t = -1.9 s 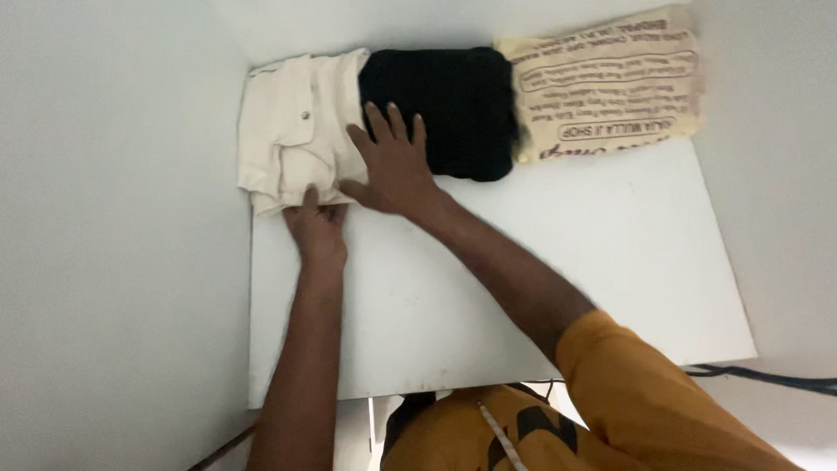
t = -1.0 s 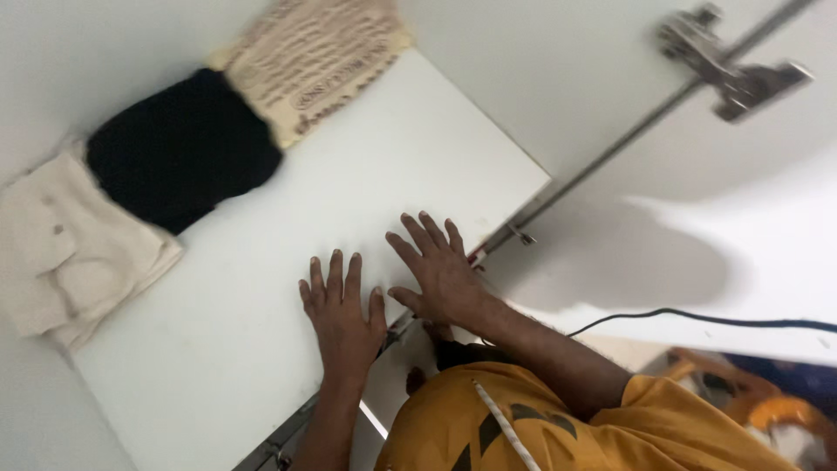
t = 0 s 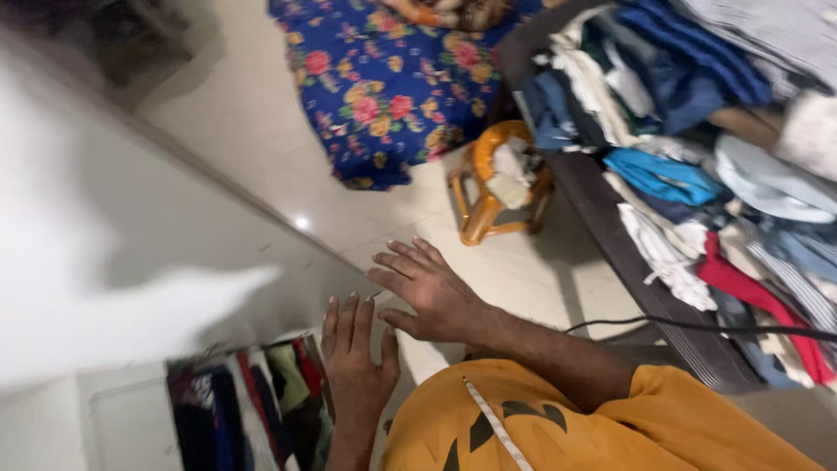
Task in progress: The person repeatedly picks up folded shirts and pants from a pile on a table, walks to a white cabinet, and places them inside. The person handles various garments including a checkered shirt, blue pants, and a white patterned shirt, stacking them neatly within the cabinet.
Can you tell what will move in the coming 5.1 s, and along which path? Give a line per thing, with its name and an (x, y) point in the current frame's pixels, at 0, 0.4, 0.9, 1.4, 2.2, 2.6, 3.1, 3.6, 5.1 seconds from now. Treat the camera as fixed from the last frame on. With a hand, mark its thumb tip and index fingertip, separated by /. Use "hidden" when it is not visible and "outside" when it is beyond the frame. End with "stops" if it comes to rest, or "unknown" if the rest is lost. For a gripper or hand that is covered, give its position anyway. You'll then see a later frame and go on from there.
grey checkered shirt: (772, 29) (772, 29) (772, 29) (772, 29) outside outside outside outside (583, 29)
left hand: (387, 332)/(368, 302) (486, 264)/(481, 229) (533, 191)/(542, 157) (589, 148)/(600, 112) (706, 39)/outside outside outside outside (483, 147)/(479, 94)
right hand: (385, 318)/(372, 272) (502, 241)/(506, 204) (626, 173)/(665, 135) (780, 101)/outside outside outside (827, 41)/outside outside outside

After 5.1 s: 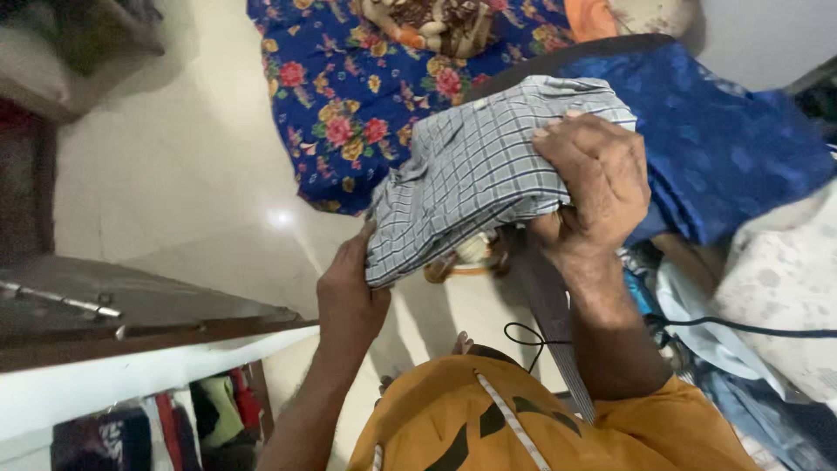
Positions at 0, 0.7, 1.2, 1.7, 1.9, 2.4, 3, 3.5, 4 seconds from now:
grey checkered shirt: (490, 167) (223, 343) outside outside outside outside outside outside outside
left hand: (375, 276)/(371, 222) outside/(217, 432) outside outside outside outside outside outside outside
right hand: (517, 180)/(540, 135) (213, 393)/(170, 390) outside outside outside unknown

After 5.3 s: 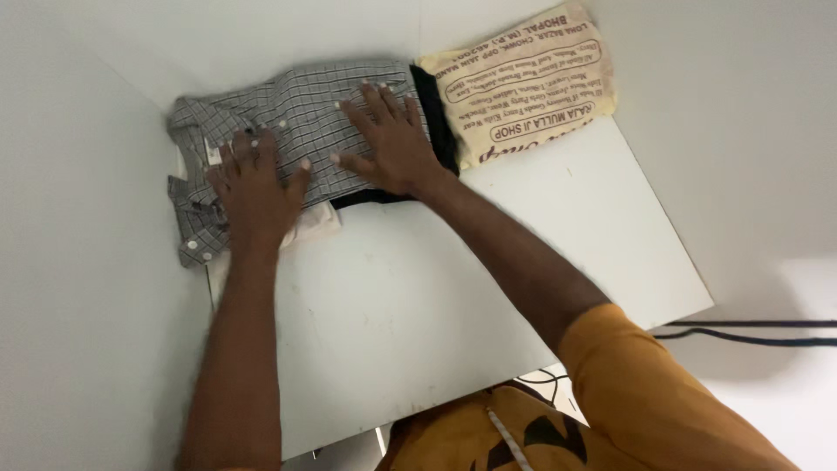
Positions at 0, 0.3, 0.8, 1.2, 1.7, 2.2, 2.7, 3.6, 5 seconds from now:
left hand: (305, 163)/(262, 129) (406, 240)/(367, 199) (517, 318)/(485, 274) (538, 350)/(520, 299) (609, 442)/(618, 382) outside outside outside outside
right hand: (334, 159)/(345, 98) (416, 232)/(430, 170) (528, 299)/(549, 245) (559, 349)/(590, 298) (640, 464)/(686, 429) outside outside outside outside

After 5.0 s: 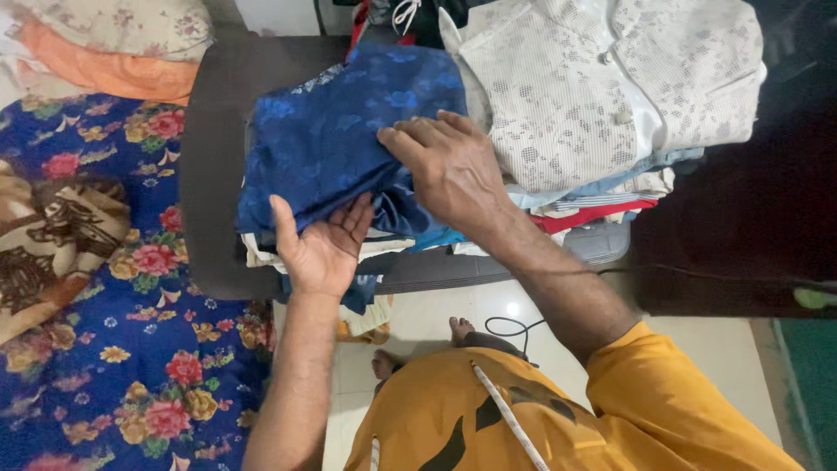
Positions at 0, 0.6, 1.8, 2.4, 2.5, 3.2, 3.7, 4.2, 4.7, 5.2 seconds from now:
blue patterned garment: (353, 137) (352, 155) (333, 139) (338, 229) (350, 254) outside outside outside outside outside
left hand: (270, 202)/(342, 182) (312, 209)/(301, 192) (320, 209)/(314, 169) (371, 304)/(339, 268) (389, 320)/(355, 288) outside outside outside outside outside
right hand: (421, 156)/(389, 130) (437, 213)/(467, 169) (397, 179)/(373, 125) (407, 234)/(374, 201) (415, 247)/(384, 220) (421, 446)/(380, 468) outside outside outside outside

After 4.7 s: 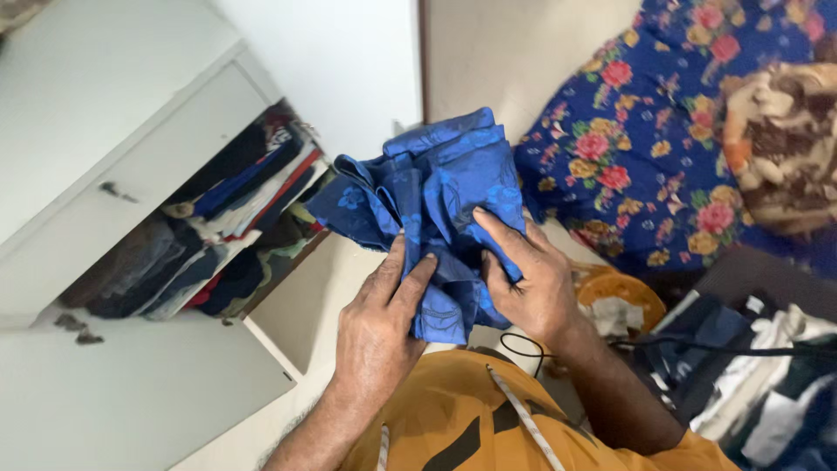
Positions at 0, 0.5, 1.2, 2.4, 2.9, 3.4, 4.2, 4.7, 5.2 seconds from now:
blue patterned garment: (425, 216) (265, 232) (118, 183) outside outside outside stops
left hand: (424, 320)/(428, 258) (234, 334)/(215, 267) (91, 249)/(35, 204) outside outside outside outside outside (142, 164)/(154, 138)
right hand: (490, 254)/(480, 211) (267, 250)/(226, 212) (102, 171)/(42, 137) outside outside outside outside outside (154, 192)/(182, 170)

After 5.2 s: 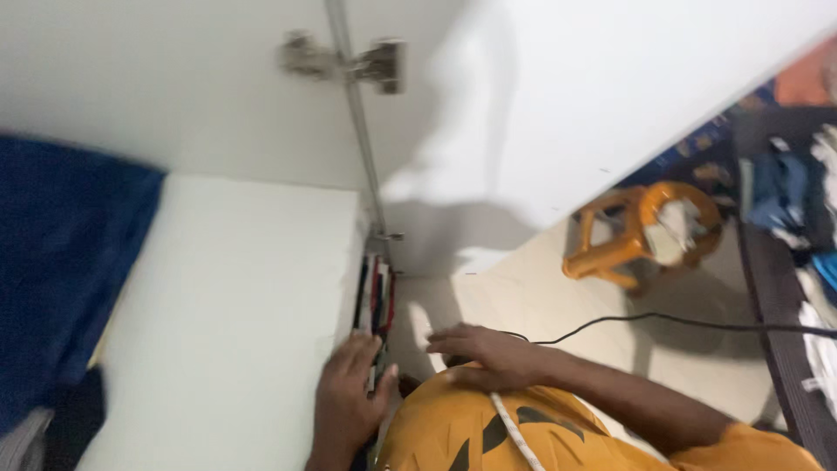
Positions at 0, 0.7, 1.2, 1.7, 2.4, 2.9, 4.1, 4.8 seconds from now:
left hand: (389, 370)/(375, 340) (498, 360)/(479, 352) (592, 298)/(573, 283) (678, 286)/(662, 270) outside outside outside outside
right hand: (450, 382)/(430, 346) (696, 463)/(703, 460) outside (676, 470)/outside outside outside outside outside

